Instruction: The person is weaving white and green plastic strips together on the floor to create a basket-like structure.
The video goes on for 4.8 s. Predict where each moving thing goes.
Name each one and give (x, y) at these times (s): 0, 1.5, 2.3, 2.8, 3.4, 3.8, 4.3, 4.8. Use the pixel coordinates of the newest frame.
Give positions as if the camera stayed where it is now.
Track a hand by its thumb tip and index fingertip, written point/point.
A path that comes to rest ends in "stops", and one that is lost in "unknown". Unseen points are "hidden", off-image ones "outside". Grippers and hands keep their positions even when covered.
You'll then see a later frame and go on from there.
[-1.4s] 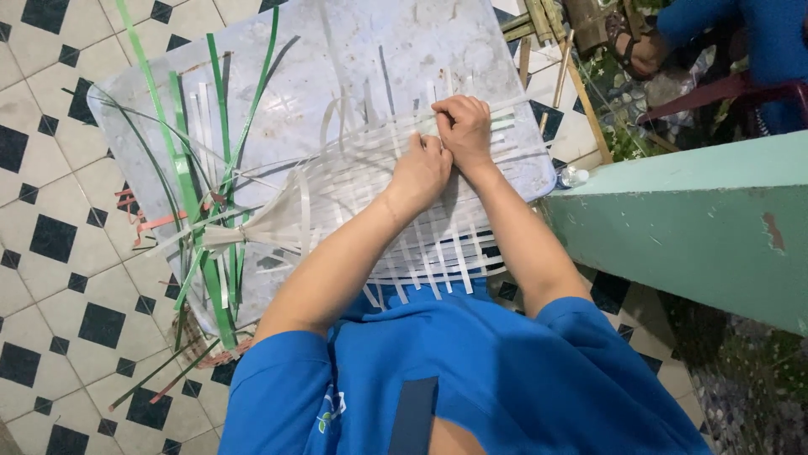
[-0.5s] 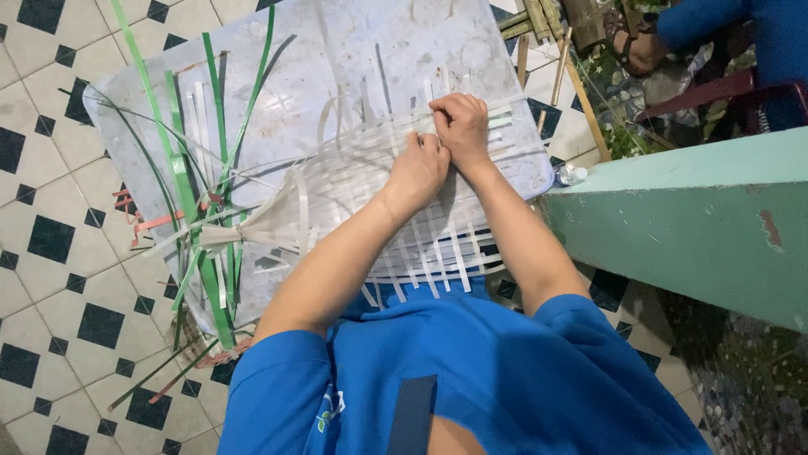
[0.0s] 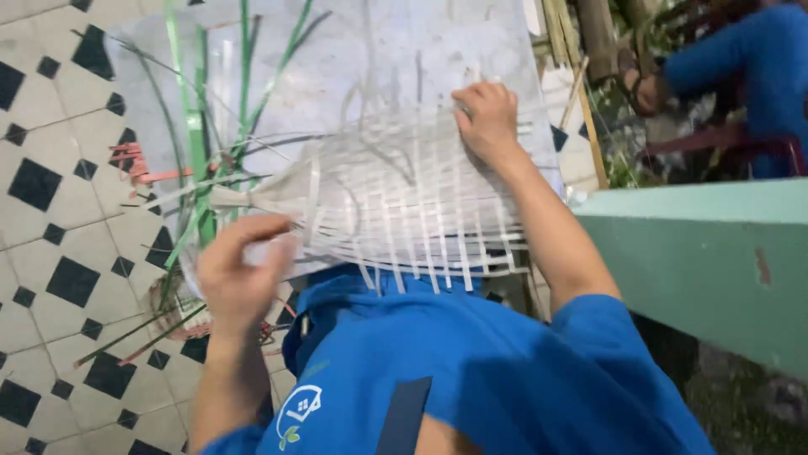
white woven plastic strip basket: (391, 192) (397, 184) (402, 176) stops
left hand: (286, 233)/(283, 224) (330, 235)/(314, 195) (435, 229)/(426, 206) (463, 139)/(471, 132) (454, 139)/(488, 111) (447, 161)/(472, 102) (452, 140)/(472, 102) (445, 181)/(473, 101)
right hand: (459, 114)/(454, 97) (507, 94)/(501, 91) (495, 97)/(488, 62) (491, 83)/(488, 62) (489, 66)/(483, 51) (496, 73)/(493, 73) (495, 78)/(501, 78) (513, 84)/(519, 85)

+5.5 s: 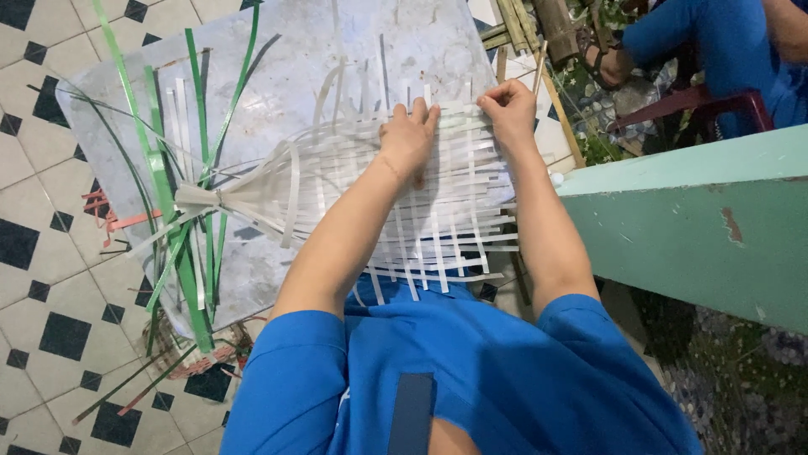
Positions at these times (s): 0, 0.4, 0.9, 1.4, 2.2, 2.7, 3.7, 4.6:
left hand: (424, 189)/(435, 104) (419, 151)/(434, 104) (418, 150)/(435, 114) (421, 141)/(435, 114) (421, 149)/(436, 106) (437, 130)/(440, 116) (227, 193)/(227, 184) (213, 204)/(223, 186)
right hand: (479, 96)/(488, 99) (468, 98)/(474, 101) (478, 112)/(481, 112) (474, 124)/(476, 130) (470, 92)/(467, 94) (451, 95)/(448, 54) (383, 177)/(385, 150) (385, 176)/(385, 158)

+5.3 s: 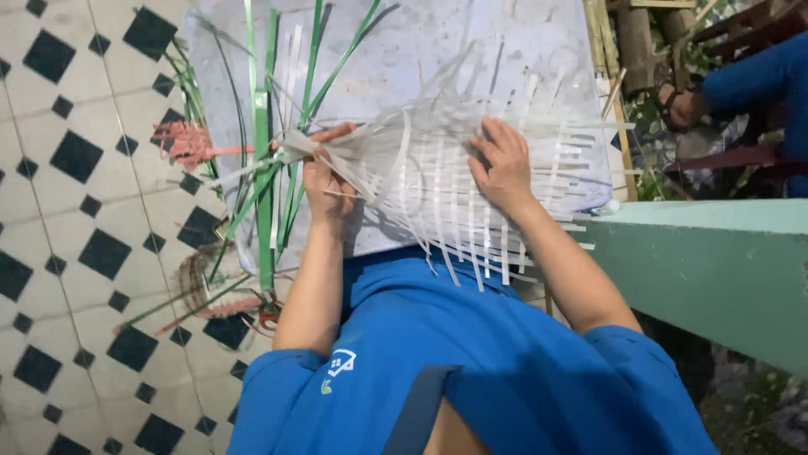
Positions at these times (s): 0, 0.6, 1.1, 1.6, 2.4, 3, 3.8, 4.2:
long green plastic strip: (242, 120) (242, 120) (242, 120) (242, 120) (242, 120) (236, 128) (226, 140) (155, 137)
left hand: (315, 150)/(328, 136) (298, 146)/(325, 133) (313, 151)/(305, 143) (209, 185)/(196, 180) outside (233, 180)/(225, 181) (216, 137)/(220, 131) (147, 107)/(131, 107)
right hand: (469, 158)/(471, 140) (472, 156)/(474, 140) (474, 156)/(477, 141) (479, 156)/(481, 143) (543, 126)/(536, 124) (497, 160)/(495, 156) (497, 187)/(493, 178) (474, 191)/(471, 179)

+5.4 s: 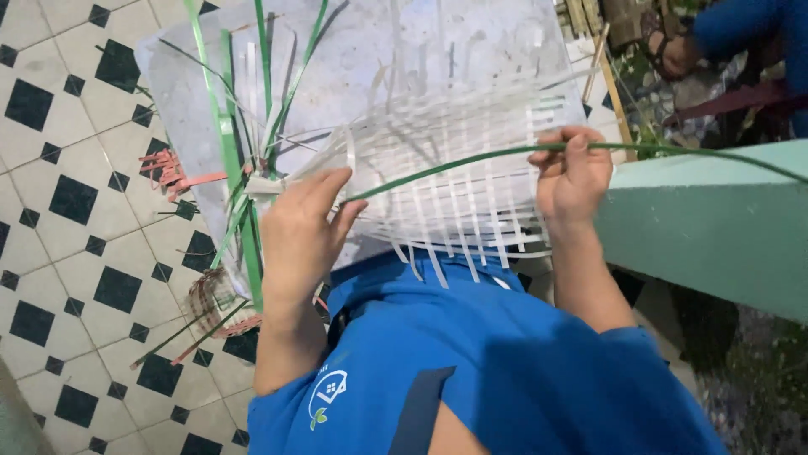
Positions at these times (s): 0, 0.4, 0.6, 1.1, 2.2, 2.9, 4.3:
white woven plastic strip basket: (423, 174) (423, 174) (423, 174) (423, 174) (425, 188) (436, 194) (438, 178)
long green plastic strip: (555, 148) (469, 149) (486, 176) hidden (423, 144) (434, 170) (420, 197)
left hand: (366, 204)/(354, 177) (333, 226)/(337, 216) (344, 232)/(352, 216) (237, 219)/(222, 222) (272, 189)/(280, 172) (276, 192)/(286, 174) (286, 193)/(293, 183)
right hand: (580, 137)/(568, 134) (470, 202)/(469, 195) (418, 201)/(414, 193) (441, 134)/(436, 135) (355, 165)/(369, 174) (363, 182)/(375, 186) (328, 204)/(320, 200)

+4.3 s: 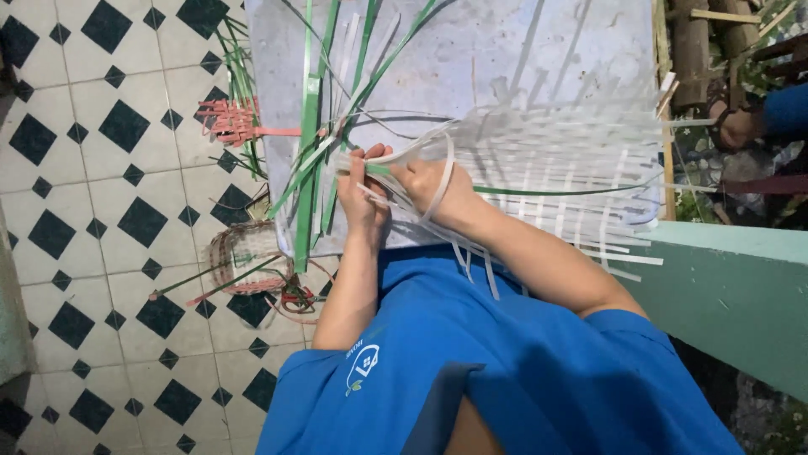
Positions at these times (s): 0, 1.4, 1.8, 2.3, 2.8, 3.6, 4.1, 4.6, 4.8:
long green plastic strip: (499, 191) (510, 198) (512, 198) (512, 201) (516, 218) (518, 186) stops
left hand: (353, 161)/(361, 153) (358, 163)/(368, 151) (356, 163)/(370, 151) (377, 166)/(375, 152) (382, 171)/(379, 152) (377, 168)/(379, 145) (354, 166)/(371, 153) (359, 164)/(373, 154) (362, 162)/(376, 151)

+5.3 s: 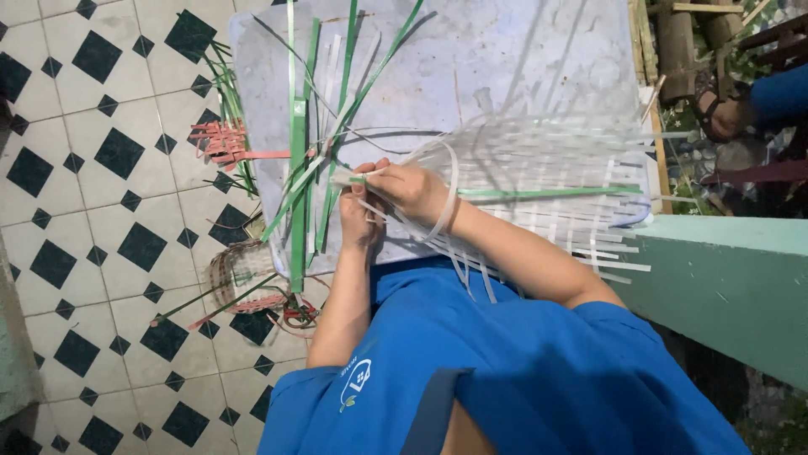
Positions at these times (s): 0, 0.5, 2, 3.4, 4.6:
long green plastic strip: (499, 193) (493, 183) (474, 161) (485, 142) (456, 114)
left hand: (354, 182)/(370, 166) (354, 181)/(369, 168) (346, 178)/(356, 168) (420, 210)/(420, 159) (403, 171)/(409, 137)
right hand: (375, 192)/(367, 182) (410, 185)/(412, 185) (435, 167)/(441, 164) (412, 182)/(421, 174) (453, 211)/(453, 174)

